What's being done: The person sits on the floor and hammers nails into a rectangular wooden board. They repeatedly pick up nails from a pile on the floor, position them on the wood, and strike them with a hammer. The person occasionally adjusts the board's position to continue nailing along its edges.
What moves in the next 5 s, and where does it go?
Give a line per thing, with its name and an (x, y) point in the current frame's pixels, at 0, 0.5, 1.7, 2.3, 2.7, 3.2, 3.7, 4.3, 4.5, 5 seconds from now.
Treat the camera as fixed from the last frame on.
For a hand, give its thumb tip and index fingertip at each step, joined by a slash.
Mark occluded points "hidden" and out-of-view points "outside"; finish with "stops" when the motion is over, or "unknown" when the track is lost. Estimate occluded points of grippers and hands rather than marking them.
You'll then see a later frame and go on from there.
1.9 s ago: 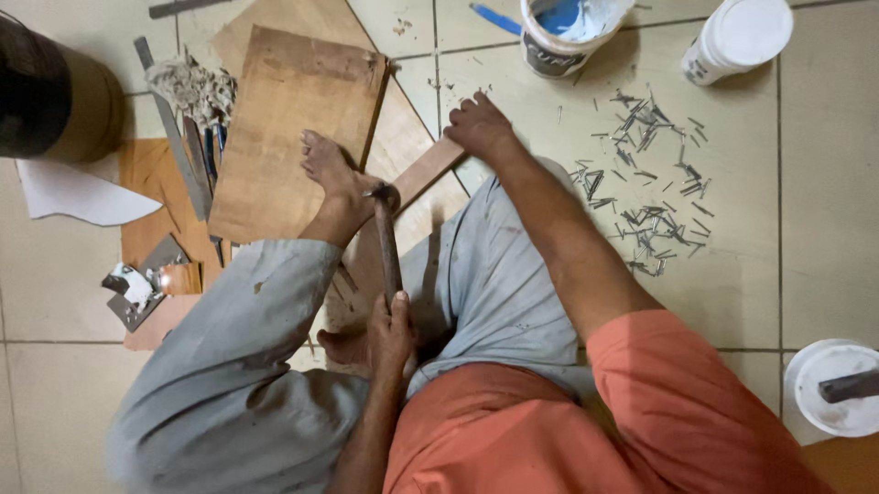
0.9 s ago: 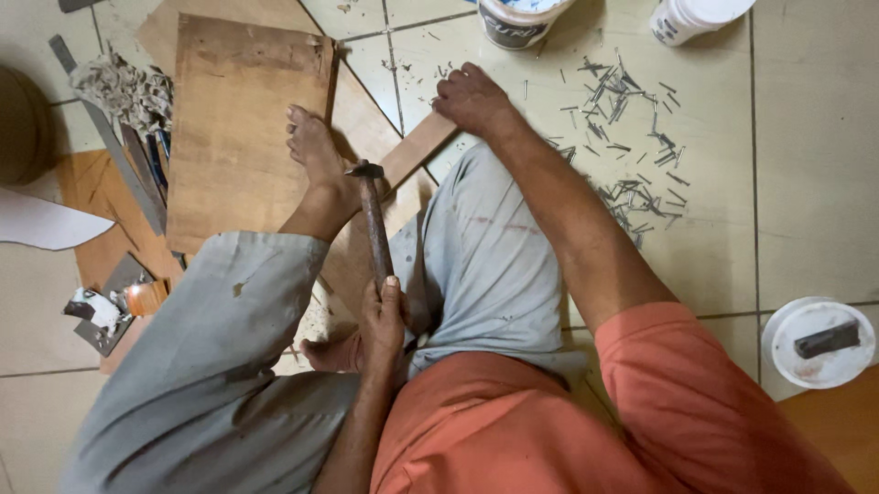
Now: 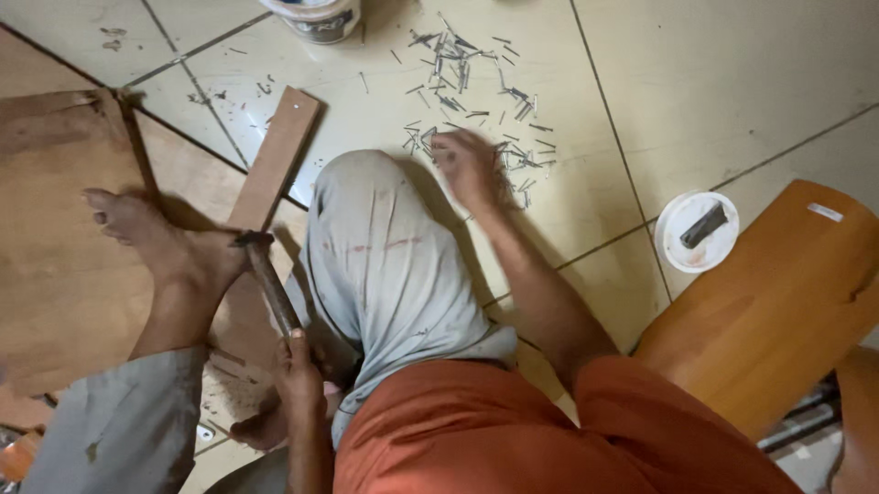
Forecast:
hammer with wooden handle: (275, 291) (288, 282) (311, 273) (292, 261) (267, 222) (267, 222) (246, 240) (277, 236) (265, 229) (270, 225)
narrow wooden slat with printed markings: (276, 161) (276, 161) (276, 161) (282, 170) (281, 162) (284, 167) (286, 163) stops
small metal nail: hidden hidden (266, 144) (270, 166) (271, 169) (272, 172) stops
left hand: (295, 333)/(307, 340) (308, 322)/(320, 333) (327, 307)/(339, 318) (317, 315)/(316, 314) (297, 279)/(296, 278) (295, 281)/(288, 276) (283, 293)/(292, 295) (299, 286)/(299, 283) (288, 284)/(292, 283) (284, 270)/(284, 276)
right hand: (434, 154)/(430, 140) (443, 112)/(447, 106) (283, 144)/(271, 138) (294, 167)/(272, 161) (292, 171)/(247, 149) (290, 175)/(244, 149) (335, 160)/(285, 117) (338, 157)/(294, 129) (335, 158)/(292, 127) (328, 156)/(285, 126)

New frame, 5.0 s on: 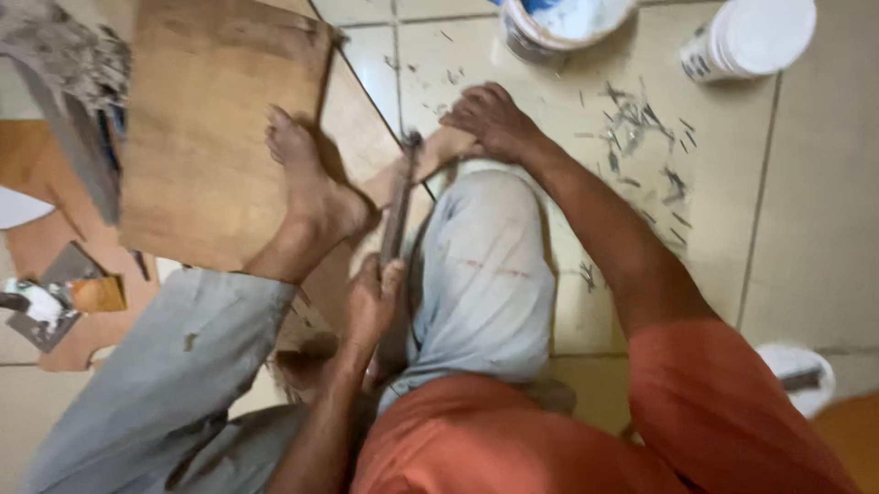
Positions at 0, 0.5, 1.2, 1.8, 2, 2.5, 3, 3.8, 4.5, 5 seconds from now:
hammer with wooden handle: (400, 206) (392, 200) (265, 413) (399, 211) (370, 198) (326, 237) (306, 277) (379, 252) (328, 153) (212, 163)
narrow wooden slat with printed markings: (430, 155) (427, 153) (415, 162) (422, 155) (421, 156) (407, 143) (382, 171) (407, 154) (394, 168) (391, 174)
left hand: (395, 252)/(388, 255) (392, 254)/(385, 250) (371, 312)/(365, 291) (395, 264)/(383, 263) (382, 257)/(369, 250) (356, 307)/(373, 304) (350, 345)/(359, 338) (388, 297)/(385, 303) (345, 247)/(339, 230) (303, 265)/(299, 242)
right hand: (461, 159)/(439, 117) (458, 160)/(438, 112) (461, 162)/(440, 118) (463, 164)/(441, 122) (459, 157)/(441, 110) (457, 108)/(431, 93) (412, 103)/(409, 107) (431, 126)/(436, 61) (411, 147)/(422, 81) (410, 147)/(420, 83)

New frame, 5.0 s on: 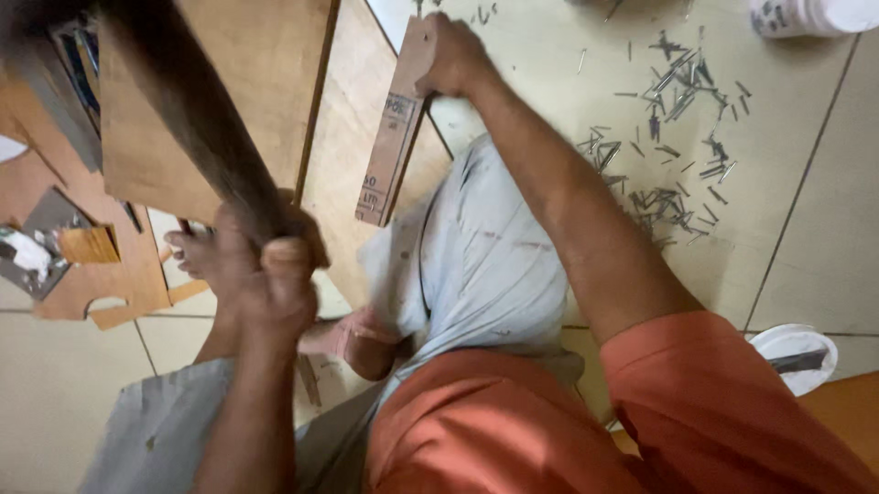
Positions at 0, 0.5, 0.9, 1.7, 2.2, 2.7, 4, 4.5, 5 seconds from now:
hammer with wooden handle: (185, 110) (137, 214) (255, 165) (380, 174) (373, 181) (386, 153) (342, 161) (354, 106) (359, 103)
narrow wooden slat with printed markings: (396, 123) (395, 122) (397, 119) (399, 108) (398, 102) (404, 89) (398, 128) (391, 133) (391, 142)
left hand: (297, 234)/(293, 205) (302, 261)/(298, 232) (318, 257)/(331, 254) (386, 220)/(371, 216) (378, 220)/(364, 217) (382, 218)/(367, 217) (359, 203)/(359, 211) (363, 157)/(365, 170) (364, 139)/(353, 152)
right hand: (418, 93)/(432, 15) (417, 90)/(431, 13) (414, 101)/(424, 22) (414, 88)/(429, 7) (413, 78)/outside (416, 61)/outside (413, 79)/(420, 37) (391, 112)/(424, 59) (399, 121)/(428, 74)

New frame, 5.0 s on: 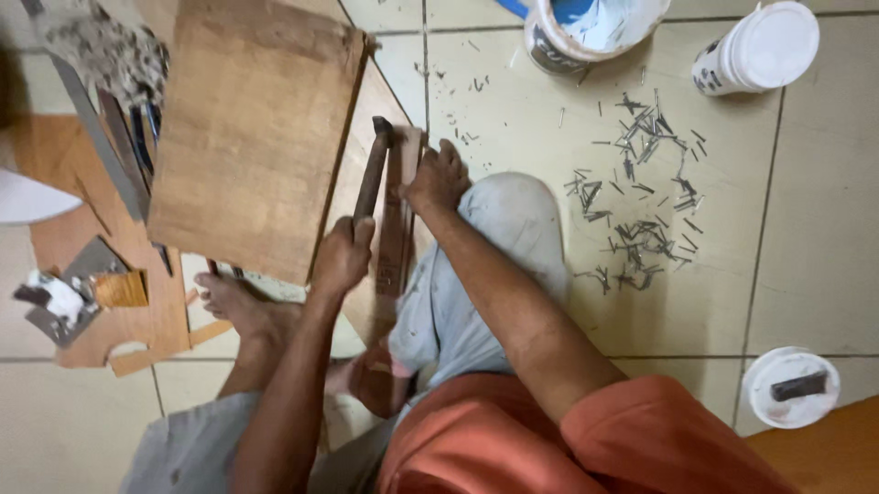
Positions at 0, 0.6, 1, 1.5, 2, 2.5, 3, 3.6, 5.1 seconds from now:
hammer with wooden handle: (371, 178) (350, 172) (344, 185) (383, 114) (333, 126) (268, 158) (322, 185) (354, 205) (25, 341)
left hand: (375, 208)/(364, 219) (353, 238)/(345, 243) (356, 239)/(358, 250) (378, 208)/(367, 203) (344, 237)/(337, 225) (334, 256)/(326, 234) (360, 255)/(351, 242) (378, 239)/(368, 229) (18, 385)/outside
right hand: (403, 192)/(428, 153) (402, 188)/(426, 147) (403, 184)/(411, 130) (393, 187)/(443, 142) (393, 190)/(441, 145) (396, 186)/(441, 142) (396, 186)/(440, 144) (399, 185)/(439, 142) (362, 189)/(344, 175)

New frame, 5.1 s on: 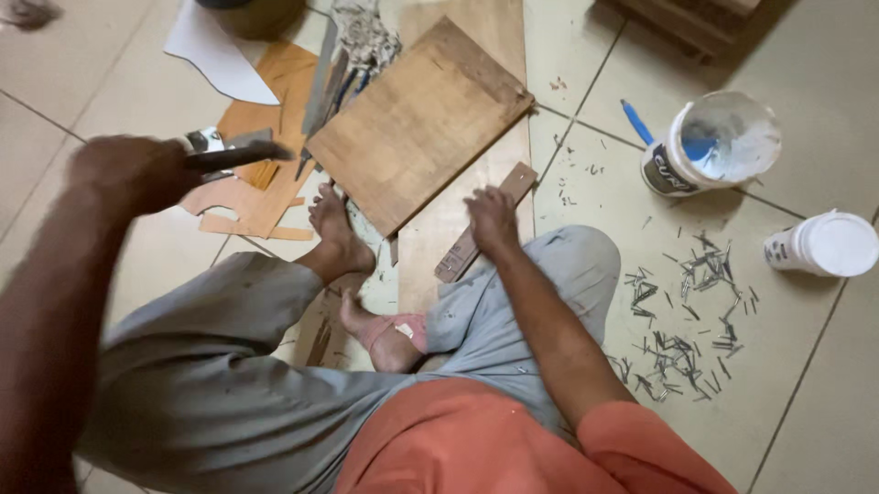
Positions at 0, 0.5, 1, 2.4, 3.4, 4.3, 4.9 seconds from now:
hammer with wooden handle: (220, 159) (157, 236) (198, 204) (314, 300) (316, 295) (312, 278) (295, 283)
left hand: (197, 180)/(172, 184) (152, 273)/(138, 287) (206, 214)/(184, 230) (312, 337)/(301, 337) (315, 334)/(304, 335) (313, 316)/(302, 311) (364, 230)/(358, 227)
right hand: (467, 212)/(461, 195) (445, 276)/(458, 265) (478, 286)/(493, 271) (561, 94)/(566, 90) unknown

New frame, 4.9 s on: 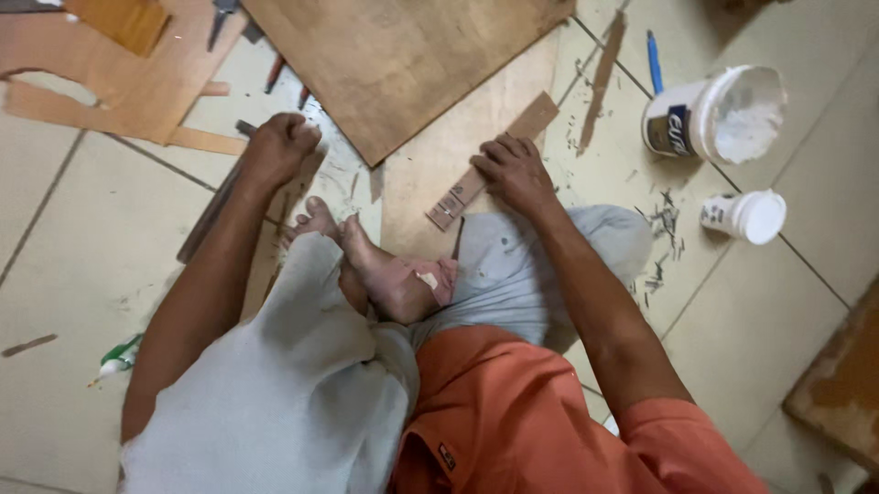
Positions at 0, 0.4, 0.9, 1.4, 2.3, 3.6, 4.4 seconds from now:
narrow wooden slat with printed markings: (488, 165) (459, 187) (467, 175) (450, 177) (500, 188) hidden hidden
rectangular wooden board: (398, 34) (397, 45) (399, 34) outside (456, 48) (470, 51) (482, 53)
left hand: (320, 127)/(304, 118) (332, 100)/(323, 93) (338, 95)/(338, 88) (320, 69)/(321, 82) (404, 161)/(406, 170) (354, 100)/(353, 97) (372, 103)/(371, 97)
right hand: (484, 188)/(472, 158) (445, 199)/(447, 165) (467, 186)/(471, 158) (488, 195)/(486, 175) (504, 191)/(525, 160) (506, 148)/(508, 148) (515, 161)/(512, 159)

